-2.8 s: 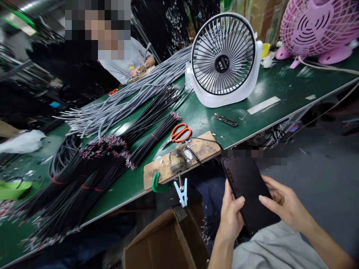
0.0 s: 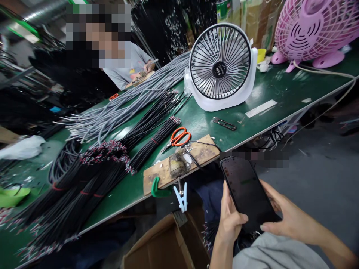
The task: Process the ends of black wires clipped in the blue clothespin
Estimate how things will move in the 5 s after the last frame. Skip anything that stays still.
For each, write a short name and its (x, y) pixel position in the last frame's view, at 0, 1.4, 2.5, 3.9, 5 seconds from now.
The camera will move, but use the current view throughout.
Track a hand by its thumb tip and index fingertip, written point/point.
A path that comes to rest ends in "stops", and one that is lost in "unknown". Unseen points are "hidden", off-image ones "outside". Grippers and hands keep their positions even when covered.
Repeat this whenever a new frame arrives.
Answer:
left hand: (247, 224)/(232, 172) (249, 220)/(235, 176) (249, 212)/(234, 176) (250, 224)/(235, 173) (250, 225)/(232, 174)
right hand: (262, 224)/(251, 180) (250, 201)/(251, 181) (263, 207)/(255, 181) (267, 206)/(255, 181) (259, 206)/(252, 180)

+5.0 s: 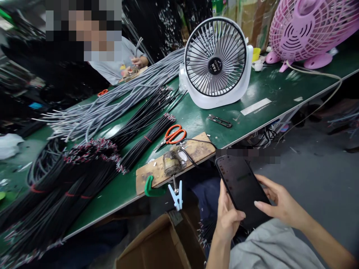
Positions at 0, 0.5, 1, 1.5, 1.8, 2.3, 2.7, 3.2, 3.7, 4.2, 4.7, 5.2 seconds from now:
left hand: (244, 219)/(227, 171) (240, 200)/(228, 174) (242, 209)/(228, 176) (246, 208)/(232, 174) (241, 201)/(232, 174) (243, 210)/(231, 175) (246, 218)/(232, 173) (242, 201)/(230, 173) (241, 200)/(231, 173) (245, 217)/(232, 175) (242, 221)/(230, 175) (244, 214)/(231, 176)
right hand: (254, 201)/(247, 177) (254, 200)/(249, 178) (258, 201)/(251, 177) (259, 201)/(251, 177) (259, 201)/(251, 177) (254, 195)/(247, 178) (250, 197)/(247, 177) (252, 198)/(246, 179) (253, 193)/(245, 177) (252, 196)/(246, 180) (257, 204)/(248, 178) (248, 194)/(246, 181)

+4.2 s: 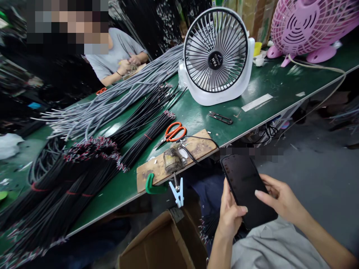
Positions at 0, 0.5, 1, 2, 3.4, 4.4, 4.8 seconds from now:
left hand: (247, 213)/(233, 172) (244, 217)/(232, 172) (246, 210)/(233, 173) (245, 203)/(231, 171) (239, 213)/(228, 173) (237, 209)/(231, 172) (236, 209)/(231, 174)
right hand: (253, 192)/(247, 176) (259, 200)/(250, 175) (250, 191)/(247, 178) (252, 199)/(248, 175) (260, 202)/(253, 176) (261, 206)/(262, 177) (261, 209)/(261, 179)

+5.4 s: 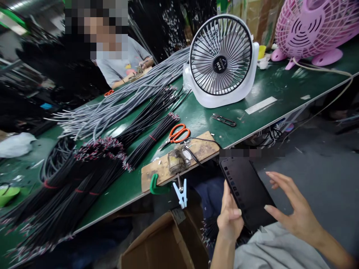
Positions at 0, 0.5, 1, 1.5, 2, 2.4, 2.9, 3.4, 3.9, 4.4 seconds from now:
black smartphone: (248, 192) (248, 192) (250, 194) (251, 195) (251, 195) (251, 194) (253, 197) stops
left hand: (238, 215)/(233, 175) (238, 216)/(231, 177) (240, 219)/(232, 178) (240, 219)/(233, 179) (240, 217)/(235, 176) (240, 218)/(235, 178) (243, 225)/(238, 179) (245, 227)/(240, 179) stops
right hand: (266, 201)/(267, 176) (265, 217)/(256, 197) (270, 204)/(262, 176) (272, 194)/(267, 174) (266, 196)/(263, 175) (269, 194)/(267, 174) (270, 195)/(266, 175) (263, 185)/(252, 170) stops

